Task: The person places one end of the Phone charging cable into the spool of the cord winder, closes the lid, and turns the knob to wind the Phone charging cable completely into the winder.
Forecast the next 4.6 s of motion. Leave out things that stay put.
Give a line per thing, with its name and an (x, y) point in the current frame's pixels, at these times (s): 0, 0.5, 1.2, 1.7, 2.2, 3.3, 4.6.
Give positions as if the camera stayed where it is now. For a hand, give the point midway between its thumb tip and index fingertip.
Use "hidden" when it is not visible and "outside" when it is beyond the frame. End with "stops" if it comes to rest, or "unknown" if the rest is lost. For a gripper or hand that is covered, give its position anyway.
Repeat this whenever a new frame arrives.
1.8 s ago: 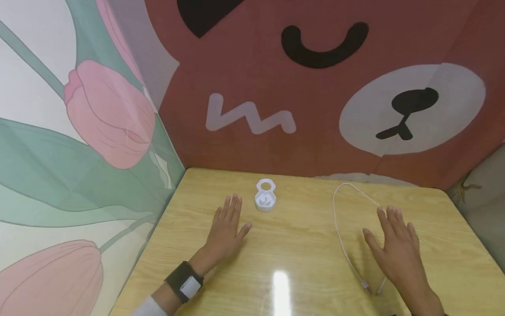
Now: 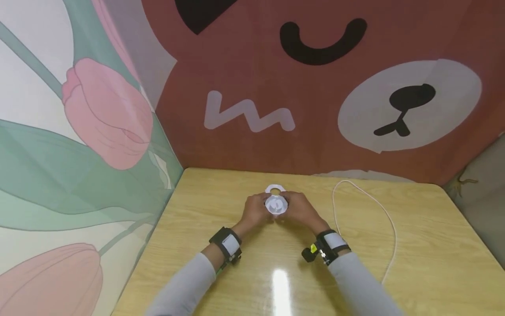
white hexagonal cord winder: (276, 204) (287, 216) (294, 237) (294, 236) (288, 232) (289, 233) (293, 234)
left hand: (276, 207) (288, 219) (295, 243) (294, 244) (290, 237) (294, 240) (291, 242)
right hand: (276, 210) (291, 220) (298, 244) (296, 238) (294, 238) (294, 238) (347, 258)

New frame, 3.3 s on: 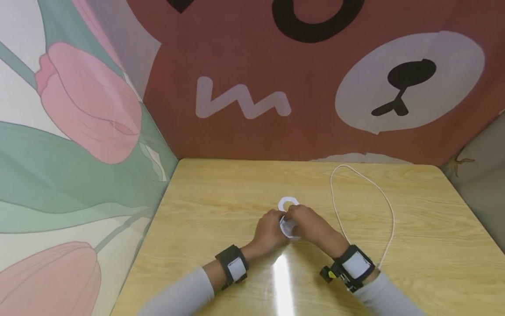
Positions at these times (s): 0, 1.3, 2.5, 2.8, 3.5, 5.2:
white hexagonal cord winder: (288, 225) (291, 226) (299, 233) (304, 253) stops
white phone charging cable: (346, 165) (346, 165) (346, 167) (346, 171) (351, 174) (351, 219)
left hand: (293, 229) (290, 231) (300, 221) (338, 226) (324, 217) (238, 187)
right hand: (293, 227) (346, 244) (356, 248) (340, 224) unknown

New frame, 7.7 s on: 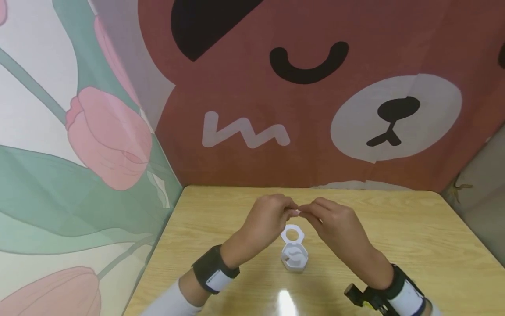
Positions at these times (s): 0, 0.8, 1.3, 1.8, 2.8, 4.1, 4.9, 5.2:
white phone charging cable: (299, 212) (314, 216) (314, 207) (298, 201) (280, 196) (285, 193) (283, 166) (275, 166)
left hand: (301, 213) (251, 211) (244, 205) (269, 198) (265, 195) (229, 187) (262, 185) (263, 177)
right hand: (305, 215) (329, 220) (336, 216) (316, 210) (295, 202) (346, 203) (327, 199) (323, 200)

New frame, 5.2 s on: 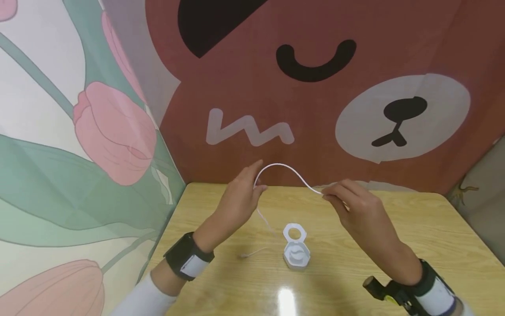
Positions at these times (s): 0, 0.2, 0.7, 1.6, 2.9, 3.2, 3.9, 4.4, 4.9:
white phone charging cable: (280, 164) (280, 171) (292, 194) (295, 208) (303, 210) (303, 212) stops
left hand: (268, 175) (267, 182) (283, 193) (287, 210) (300, 211) (305, 214) (296, 219) (275, 220) (257, 219)
right hand: (328, 200) (328, 201) (324, 205) (313, 214) (321, 212) (313, 213) (322, 219) (343, 219) (364, 217)

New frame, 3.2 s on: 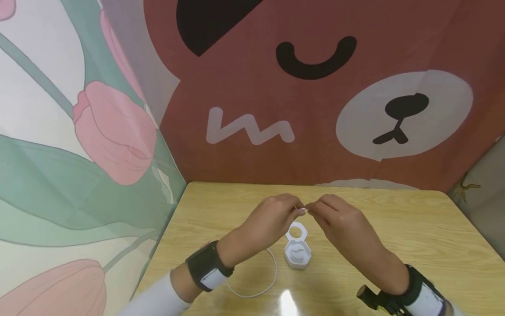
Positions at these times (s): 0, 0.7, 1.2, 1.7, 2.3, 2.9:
white phone charging cable: (304, 210) (303, 215) (304, 216) (305, 213) (312, 210) (322, 208)
left hand: (306, 212) (297, 217) (275, 218) (258, 217) (239, 214) (220, 211)
right hand: (314, 211) (322, 217) (344, 217) (365, 215) (392, 213) (427, 210)

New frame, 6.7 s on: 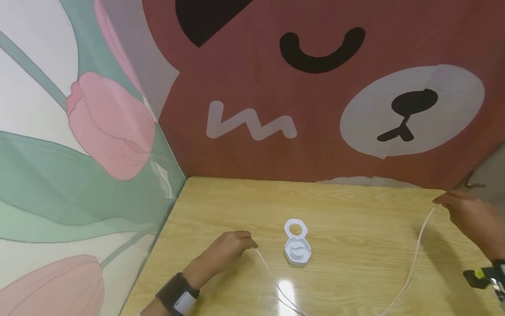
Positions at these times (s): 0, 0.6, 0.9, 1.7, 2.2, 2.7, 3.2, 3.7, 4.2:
white phone charging cable: (294, 305) (294, 299) (298, 300) (326, 295) (351, 296) (357, 302) (358, 306) (359, 307) (359, 310)
left hand: (253, 247) (267, 248) (269, 244) (278, 238) (278, 243) (286, 247) (284, 250) stops

